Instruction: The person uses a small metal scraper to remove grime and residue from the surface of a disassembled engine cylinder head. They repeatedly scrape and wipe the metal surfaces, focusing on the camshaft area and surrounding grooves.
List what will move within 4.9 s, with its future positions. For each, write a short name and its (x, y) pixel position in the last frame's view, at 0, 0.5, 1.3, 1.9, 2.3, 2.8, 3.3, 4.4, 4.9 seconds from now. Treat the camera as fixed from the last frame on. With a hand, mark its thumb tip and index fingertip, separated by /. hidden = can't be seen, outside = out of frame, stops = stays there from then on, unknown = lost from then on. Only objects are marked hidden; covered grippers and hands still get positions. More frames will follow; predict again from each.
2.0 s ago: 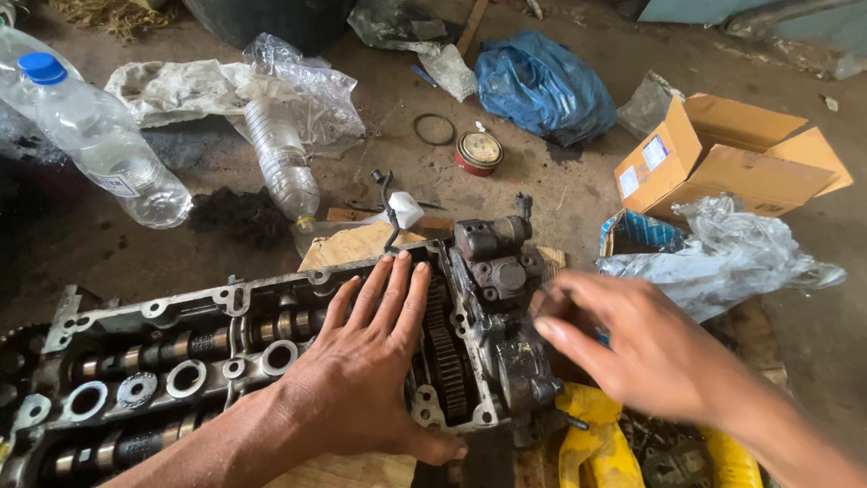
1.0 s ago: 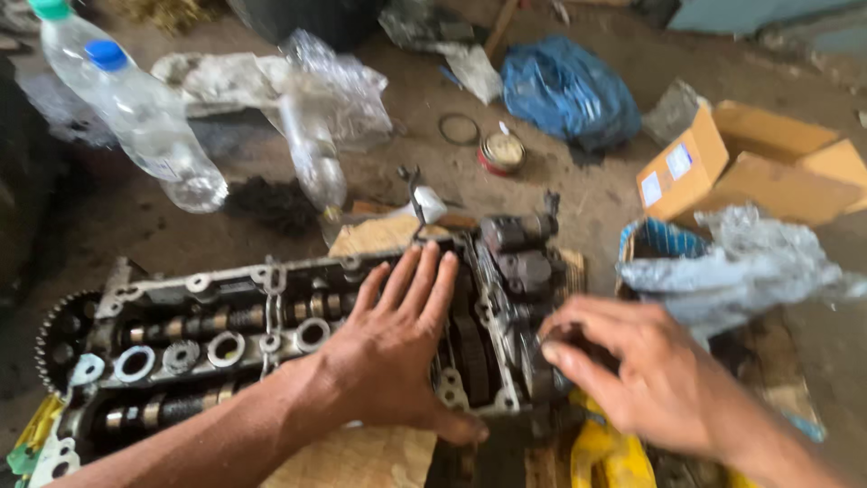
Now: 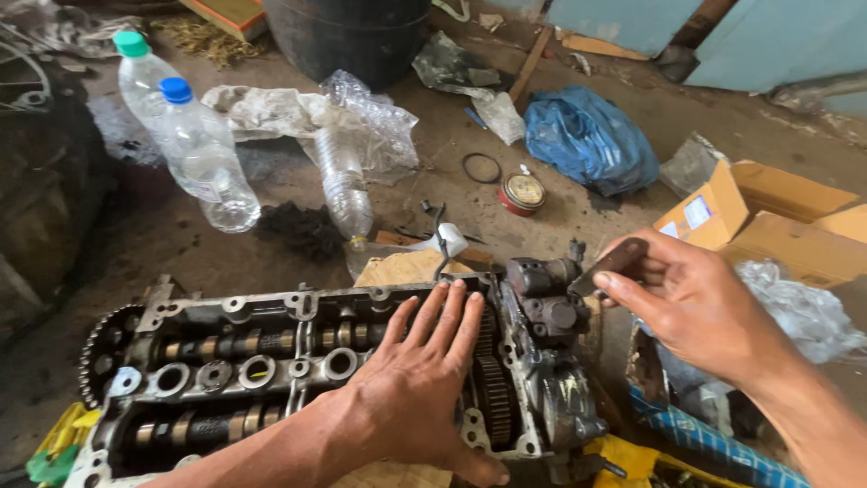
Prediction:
small flat metal scraper blade: (608, 267) (592, 279) (586, 283) (558, 284) (560, 287) (611, 330) (572, 331) (611, 387) (630, 405)
right hand: (609, 291)/(604, 289) (584, 295)/(588, 287) (582, 296)/(577, 294) (562, 299)/(557, 280) (557, 307)/(554, 292) (608, 333)/(602, 335) (577, 341)/(580, 325) (606, 401)/(602, 385) (632, 425)/(621, 406)

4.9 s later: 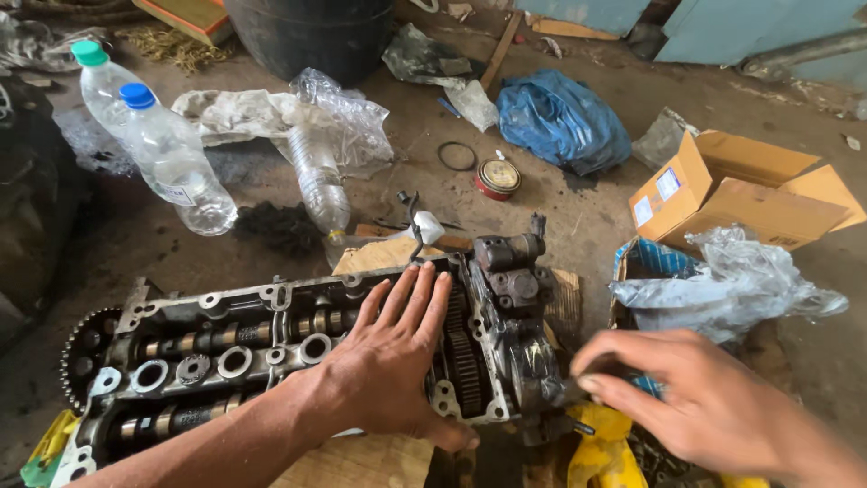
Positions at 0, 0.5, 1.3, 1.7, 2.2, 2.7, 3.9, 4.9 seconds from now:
small flat metal scraper blade: (596, 371) (587, 427) (585, 418) (580, 419) (570, 421) (556, 420) (580, 426) (576, 431)
right hand: (598, 391)/(588, 373) (588, 435)/(589, 414) (598, 433)/(600, 413) (592, 423)/(597, 409) (579, 429)/(582, 414) (570, 426)/(570, 419) (571, 427)/(580, 418) (567, 434)/(575, 424)

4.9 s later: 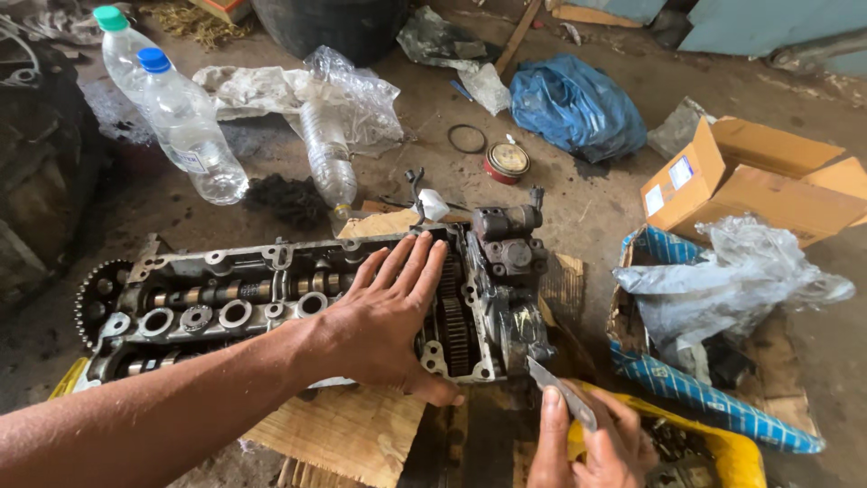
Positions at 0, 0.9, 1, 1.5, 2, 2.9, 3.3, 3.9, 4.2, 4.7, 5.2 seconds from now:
small flat metal scraper blade: (561, 393) (561, 392) (552, 393) (552, 382) (554, 378) (555, 372) (567, 358) (539, 342) (555, 337) (561, 325) (551, 313)
right hand: (552, 395)/(561, 387) (551, 394)/(558, 383) (540, 399)/(546, 388) (546, 384)/(551, 380) (549, 382)/(555, 380) (545, 381)/(550, 377) (555, 363)/(557, 358) (533, 357)/(546, 372) (549, 350)/(557, 344) (553, 337)/(557, 344) (543, 317)/(547, 318)

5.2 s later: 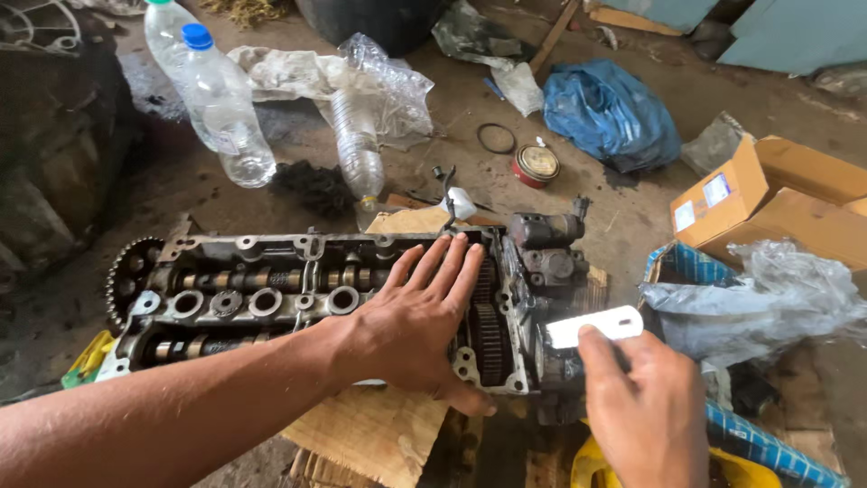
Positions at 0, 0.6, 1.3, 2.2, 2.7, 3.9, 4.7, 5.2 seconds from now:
small flat metal scraper blade: (595, 327) (567, 300) (563, 303) (566, 293) (559, 294) (554, 298) (559, 312) (568, 311)
right hand: (588, 331)/(589, 332) (569, 314)/(565, 294) (562, 321)/(559, 298) (569, 312)/(568, 311) (557, 314)/(571, 293) (560, 319)/(554, 298) (567, 333)/(560, 310) (562, 323)/(568, 304)

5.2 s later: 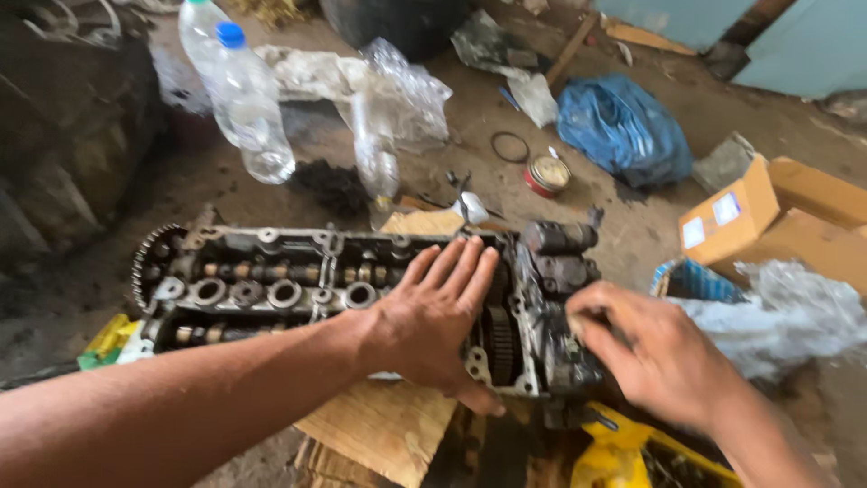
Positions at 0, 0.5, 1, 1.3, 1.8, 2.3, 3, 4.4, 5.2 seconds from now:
small flat metal scraper blade: (585, 320) (585, 318) (586, 339) (584, 335) (587, 357) (606, 335) (616, 337) (655, 391) (642, 378)
right hand: (579, 331)/(585, 313) (578, 331)/(574, 309) (580, 352)/(573, 328) (584, 352)/(580, 328) (590, 375)/(584, 348) (604, 352)/(599, 339) (613, 357)/(617, 362) (639, 396)/(626, 387) (628, 385)/(615, 384)

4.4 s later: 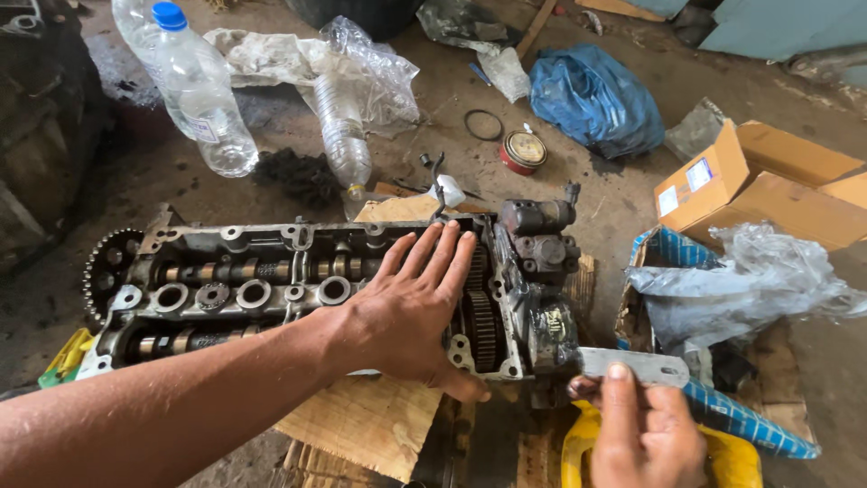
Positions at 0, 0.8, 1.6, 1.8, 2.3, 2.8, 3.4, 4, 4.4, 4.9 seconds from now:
small flat metal scraper blade: (633, 367) (620, 355) (630, 389) (623, 390) (622, 389) (609, 383) (509, 454) (512, 426) (550, 423) (619, 418)
right hand: (618, 373)/(605, 365) (607, 363)/(594, 363) (611, 390)/(620, 380) (603, 393)/(617, 384) (604, 388)/(612, 379) (587, 385)/(591, 372) (523, 467)/(511, 452) (514, 465)/(515, 436) (494, 468)/(492, 448) (620, 427)/(623, 411)

